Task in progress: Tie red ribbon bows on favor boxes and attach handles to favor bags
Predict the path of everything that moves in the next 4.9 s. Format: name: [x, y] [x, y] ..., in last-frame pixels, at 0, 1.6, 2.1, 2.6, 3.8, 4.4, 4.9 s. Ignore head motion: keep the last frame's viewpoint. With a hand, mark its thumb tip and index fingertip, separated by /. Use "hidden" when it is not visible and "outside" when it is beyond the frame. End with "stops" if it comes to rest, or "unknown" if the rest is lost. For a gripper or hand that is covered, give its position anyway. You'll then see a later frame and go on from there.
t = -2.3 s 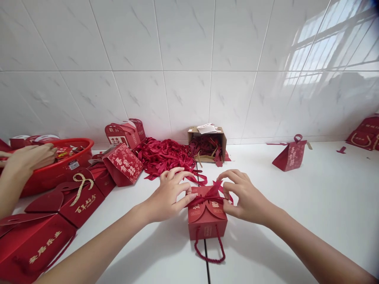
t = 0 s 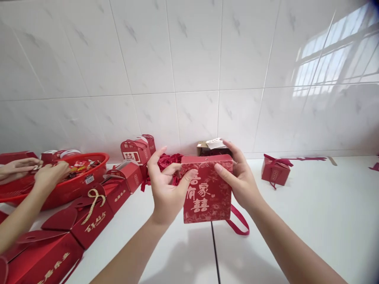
red floral favor bag with gold characters: [207, 189] hidden hidden hidden [176, 208] [177, 206] [165, 196]
gold strap handle: hidden [208, 174] [215, 177] [220, 172] [213, 193] [211, 197] [228, 217]
right hand: [216, 165]/[221, 143] [206, 162]/[209, 160] [206, 161]/[209, 160] [214, 164]/[212, 161] [218, 183]/[208, 181] [209, 192]/[207, 183] [219, 194]/[213, 196]

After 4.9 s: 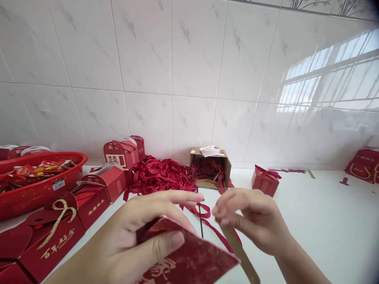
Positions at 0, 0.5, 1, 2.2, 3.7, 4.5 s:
red floral favor bag with gold characters: [187, 256] [191, 273] [216, 272] [197, 229] [205, 229] [217, 221]
gold strap handle: [238, 249] [223, 237] [228, 229] [216, 233] [168, 243] [192, 250]
left hand: [186, 235]/[195, 238] [209, 280]/outside [212, 256]/[228, 266] [201, 206]/[213, 200] [166, 210]/[148, 183] [206, 230]/[224, 218]
right hand: [224, 217]/[220, 222] [225, 239]/[222, 243] [230, 219]/[227, 227] [217, 207]/[216, 208] [211, 248]/[226, 250] [219, 247]/[234, 255]

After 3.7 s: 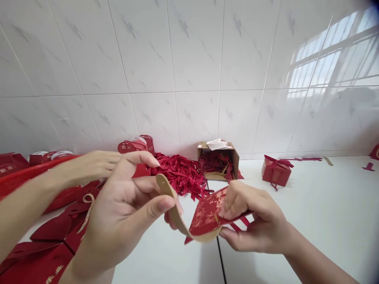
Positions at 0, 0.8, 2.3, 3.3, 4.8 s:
red floral favor bag with gold characters: [213, 211] [223, 204] [225, 197] [224, 193] [220, 226]
gold strap handle: [181, 221] [203, 226] [210, 234] [211, 246] [212, 206]
left hand: [176, 192]/[159, 171] [214, 211]/[229, 200] [221, 222]/[239, 215] [214, 224]/[234, 228] [215, 209]/[213, 190]
right hand: [219, 227]/[233, 227] [227, 226]/[241, 231] [235, 219]/[246, 224] [245, 220]/[242, 228] [225, 208]/[224, 212]

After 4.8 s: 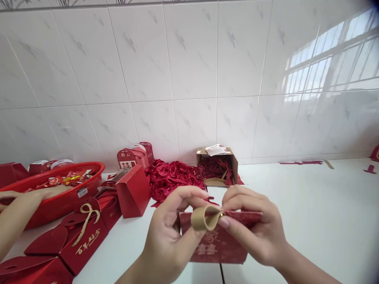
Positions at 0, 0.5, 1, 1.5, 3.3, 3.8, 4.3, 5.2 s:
red floral favor bag with gold characters: [218, 238] [214, 247] [269, 188] [301, 191] stops
gold strap handle: [205, 219] [200, 197] [266, 156] hidden [319, 166] stops
plain red favor bag: [134, 192] [134, 192] [132, 195] [146, 187] hidden hidden hidden [181, 193]
dark red strap handle: hidden hidden hidden hidden hidden [200, 170] [201, 165] [184, 227]
left hand: [211, 220]/[208, 200] [204, 196]/[207, 197] [134, 174]/[126, 171] [138, 171]/[122, 160] unknown
right hand: [221, 219]/[220, 223] [202, 218]/[204, 214] [264, 164]/[267, 166] [315, 151]/[292, 142] [202, 176]/[203, 174] [198, 174]/[200, 172] [208, 167]/[205, 166] [218, 250]/[208, 261]

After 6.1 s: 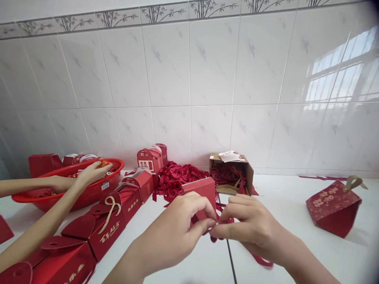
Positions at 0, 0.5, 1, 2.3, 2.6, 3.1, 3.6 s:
plain red favor bag: [200, 193] [200, 193] [199, 203] [228, 226] [234, 223] [226, 224] [226, 237]
dark red strap handle: [214, 233] [212, 214] [206, 226] [225, 234] [215, 227] [195, 181] [211, 173]
left hand: [211, 220]/[214, 232] [207, 203]/[211, 215] [198, 189]/[188, 171] [223, 202]/[222, 201] [235, 220]/[219, 186] [191, 178]/[197, 175] [220, 201]/[217, 194]
right hand: [222, 222]/[212, 235] [218, 205]/[208, 216] [217, 215]/[210, 220] [235, 200]/[235, 191] [234, 192]/[240, 183] [224, 202]/[236, 201] [223, 189]/[232, 194]

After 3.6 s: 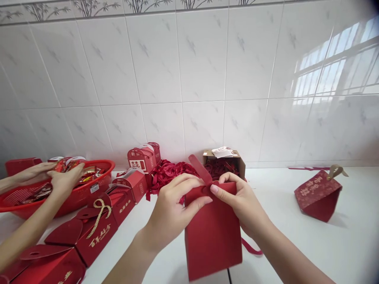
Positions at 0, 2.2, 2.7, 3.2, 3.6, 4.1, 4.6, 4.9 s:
plain red favor bag: [213, 233] hidden hidden [286, 259] [251, 206] [200, 203] [175, 193] [182, 204]
dark red strap handle: [200, 170] hidden hidden [194, 197] [193, 209] hidden hidden hidden
white wedding card tag with couple illustration: hidden [224, 153] [224, 153] [224, 153] [224, 153] [224, 153] [219, 147] [214, 153]

